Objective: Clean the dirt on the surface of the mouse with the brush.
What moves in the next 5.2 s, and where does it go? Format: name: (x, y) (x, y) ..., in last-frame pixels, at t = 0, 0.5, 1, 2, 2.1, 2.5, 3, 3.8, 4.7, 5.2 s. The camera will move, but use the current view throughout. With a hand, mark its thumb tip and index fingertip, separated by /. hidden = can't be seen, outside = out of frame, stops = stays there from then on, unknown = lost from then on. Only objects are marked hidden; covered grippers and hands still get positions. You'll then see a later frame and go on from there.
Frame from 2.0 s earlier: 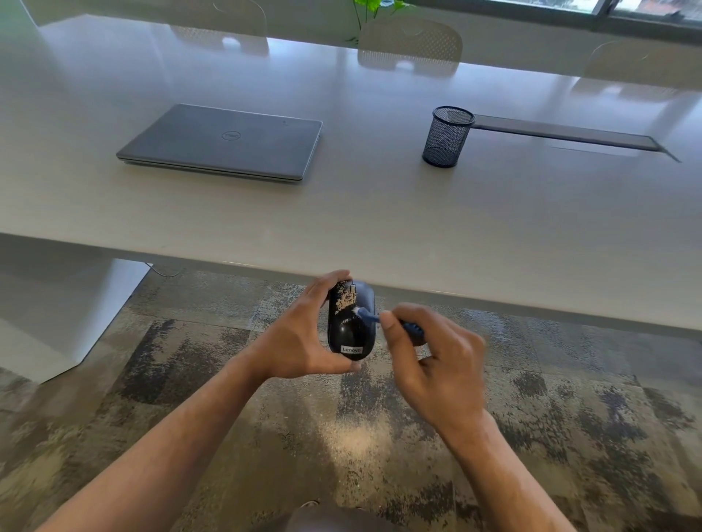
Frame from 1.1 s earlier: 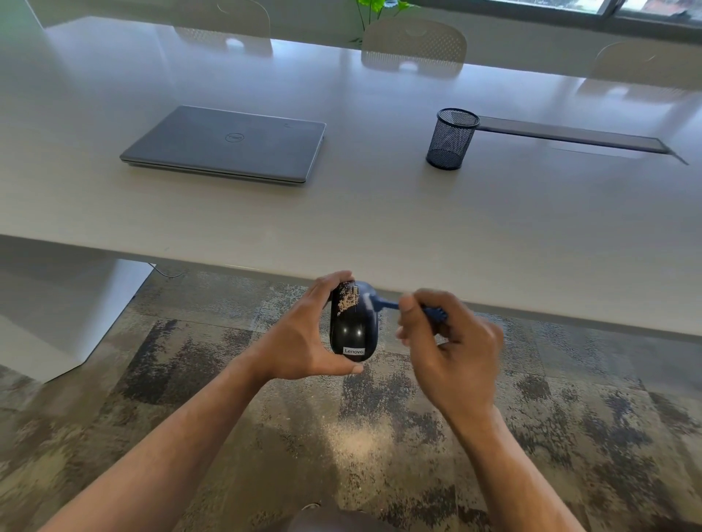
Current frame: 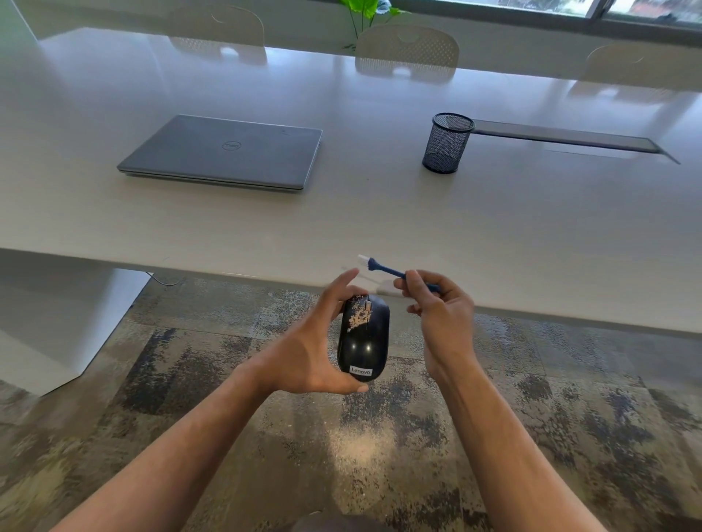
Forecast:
small blue brush: (398, 274) (361, 289) (353, 290) (351, 281) (351, 281) (343, 277) (328, 271) (328, 276) (333, 288) (331, 286)
left hand: (366, 388)/(355, 272) (370, 392)/(360, 274) (374, 386)/(360, 278) (369, 375)/(353, 271) (370, 376)/(355, 271) (353, 305)/(352, 270) (332, 276)/(335, 269) (326, 277)/(326, 284) (335, 284)/(337, 283) (333, 287)/(333, 282)
right hand: (411, 274)/(406, 273) (375, 289)/(369, 285) (376, 286)/(370, 279) (369, 343)/(378, 291) (370, 342)/(378, 290) (371, 344)/(378, 292) stops

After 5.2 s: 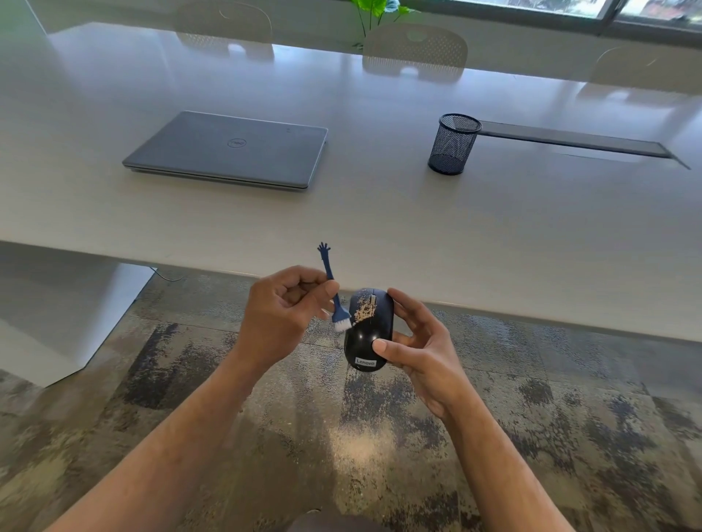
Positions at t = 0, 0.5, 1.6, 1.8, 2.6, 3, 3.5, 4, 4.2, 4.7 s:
black computer mouse: (369, 329) (367, 332) (377, 325) (376, 322) (375, 334) (375, 343) (370, 358) (373, 368) stops
small blue brush: (332, 287) (342, 291) (323, 323) (345, 350) (334, 361) (335, 379) (317, 377) (314, 356) (341, 363) (363, 347)
left hand: (335, 288)/(335, 283) (344, 289)/(348, 279) (326, 324)/(320, 320) (347, 348)/(339, 339) (335, 360)/(327, 351) (337, 374)/(331, 366) (315, 371)/(312, 365) (316, 351)/(310, 350) (337, 355)/(329, 350) (365, 346)/(359, 339)
right hand: (374, 351)/(385, 295) (373, 355)/(385, 299) (382, 345)/(394, 295) (381, 342)/(393, 293) (382, 354)/(390, 303) (382, 366)/(390, 312) (378, 381)/(386, 324) (379, 392)/(388, 332) stops

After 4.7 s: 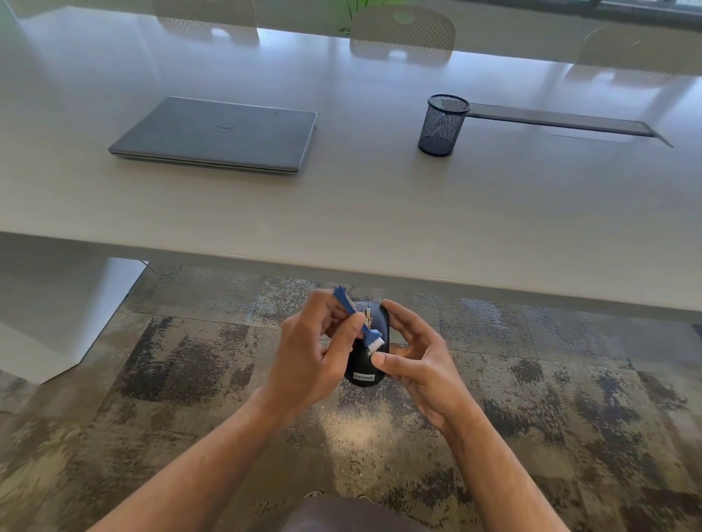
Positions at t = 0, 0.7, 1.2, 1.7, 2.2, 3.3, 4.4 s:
black computer mouse: (367, 344) (364, 342) (362, 343) (363, 346) (364, 348) (370, 355) (362, 360)
small blue brush: (358, 318) (353, 304) (359, 301) (333, 288) (335, 294) (339, 294) (353, 285)
left hand: (360, 317)/(354, 311) (352, 297)/(345, 296) (360, 297)/(352, 290) (339, 283)/(332, 282) (336, 288)/(331, 287) (340, 283)/(338, 280) (358, 276)/(354, 270)
right hand: (372, 364)/(379, 307) (369, 362)/(378, 306) (368, 363)/(377, 307) (368, 367)/(378, 309) (369, 371)/(379, 311) (375, 380)/(381, 317) (370, 385)/(373, 321)

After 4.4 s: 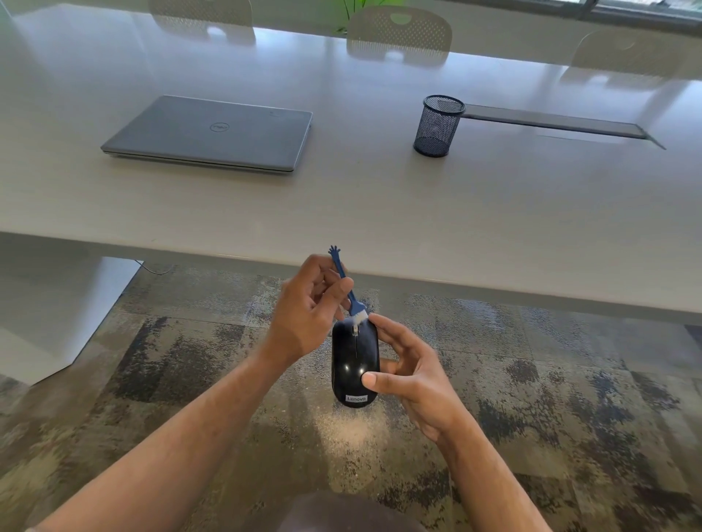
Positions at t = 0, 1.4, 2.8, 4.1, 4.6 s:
black computer mouse: (355, 361) (362, 356) (367, 323) (366, 319) (371, 320)
small blue brush: (347, 285) (310, 279) (301, 285) (301, 284) (311, 304)
left hand: (351, 276)/(347, 270) (306, 273)/(305, 270) (300, 280)/(292, 281) (300, 277)/(293, 274) (308, 299)/(302, 295)
right hand: (363, 386)/(366, 321) (370, 381)/(372, 320) (374, 342)/(383, 293) (373, 339)/(381, 289) (380, 339)/(385, 289)

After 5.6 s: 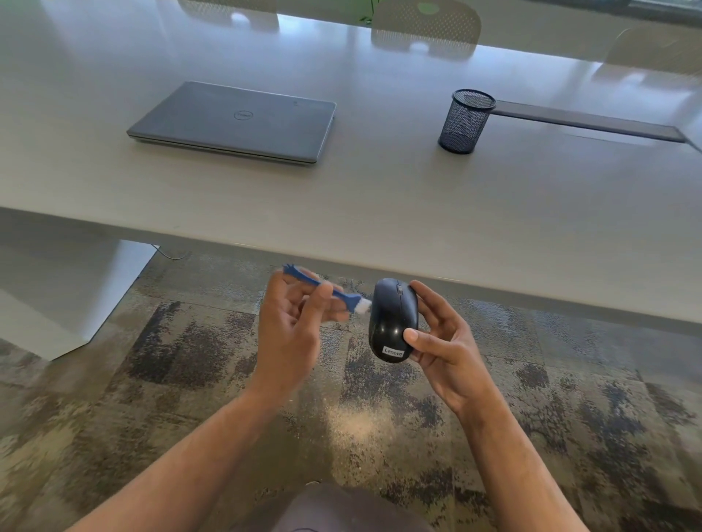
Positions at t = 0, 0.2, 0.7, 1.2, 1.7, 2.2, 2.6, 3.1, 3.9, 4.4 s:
black computer mouse: (393, 320) (384, 320) (399, 312) (397, 309) (395, 310) (391, 321) (394, 333) (394, 328) (402, 310) (399, 309)
small blue brush: (327, 287) (330, 269) (342, 315) (336, 310) (339, 304) (340, 305) (325, 277) (336, 315) (342, 344) (373, 357)
left hand: (327, 283)/(323, 278) (329, 263)/(323, 258) (338, 305)/(333, 300) (334, 304)/(328, 299) (337, 303)/(334, 297) (334, 298)/(333, 292) (321, 270)/(315, 268) (338, 304)/(335, 295) (340, 334)/(335, 326) (375, 353)/(370, 344)
right hand: (404, 341)/(407, 289) (396, 340)/(399, 289) (408, 332)/(414, 284) (404, 328)/(413, 281) (402, 328)/(413, 281) (399, 342)/(403, 288) (411, 352)/(400, 295) (412, 345)/(400, 290) (415, 327)/(411, 276) (411, 325)/(408, 276)

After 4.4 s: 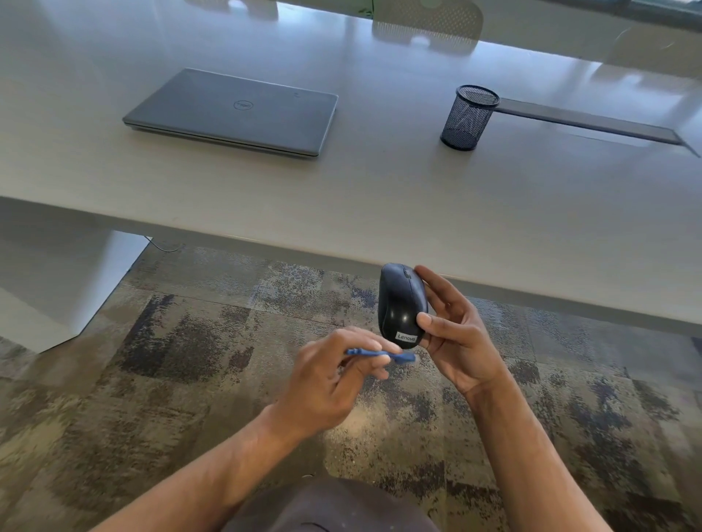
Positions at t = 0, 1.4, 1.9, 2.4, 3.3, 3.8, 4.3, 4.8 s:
black computer mouse: (403, 306) (386, 329) (390, 328) (404, 325) (410, 323) stops
small blue brush: (380, 354) (375, 281) (384, 299) (347, 302) (350, 323) (349, 283) (355, 308) (342, 313)
left hand: (382, 350)/(376, 341) (376, 275)/(366, 270) (383, 289)/(374, 284) (346, 298)/(344, 288) (350, 311)/(348, 305) (350, 283)/(345, 281) (353, 299)/(345, 294) (338, 306)/(336, 300)
right hand: (414, 322)/(412, 273) (396, 349)/(397, 291) (400, 345)/(398, 291) (419, 342)/(412, 286) (425, 340)/(414, 286) (428, 345)/(417, 288) stops

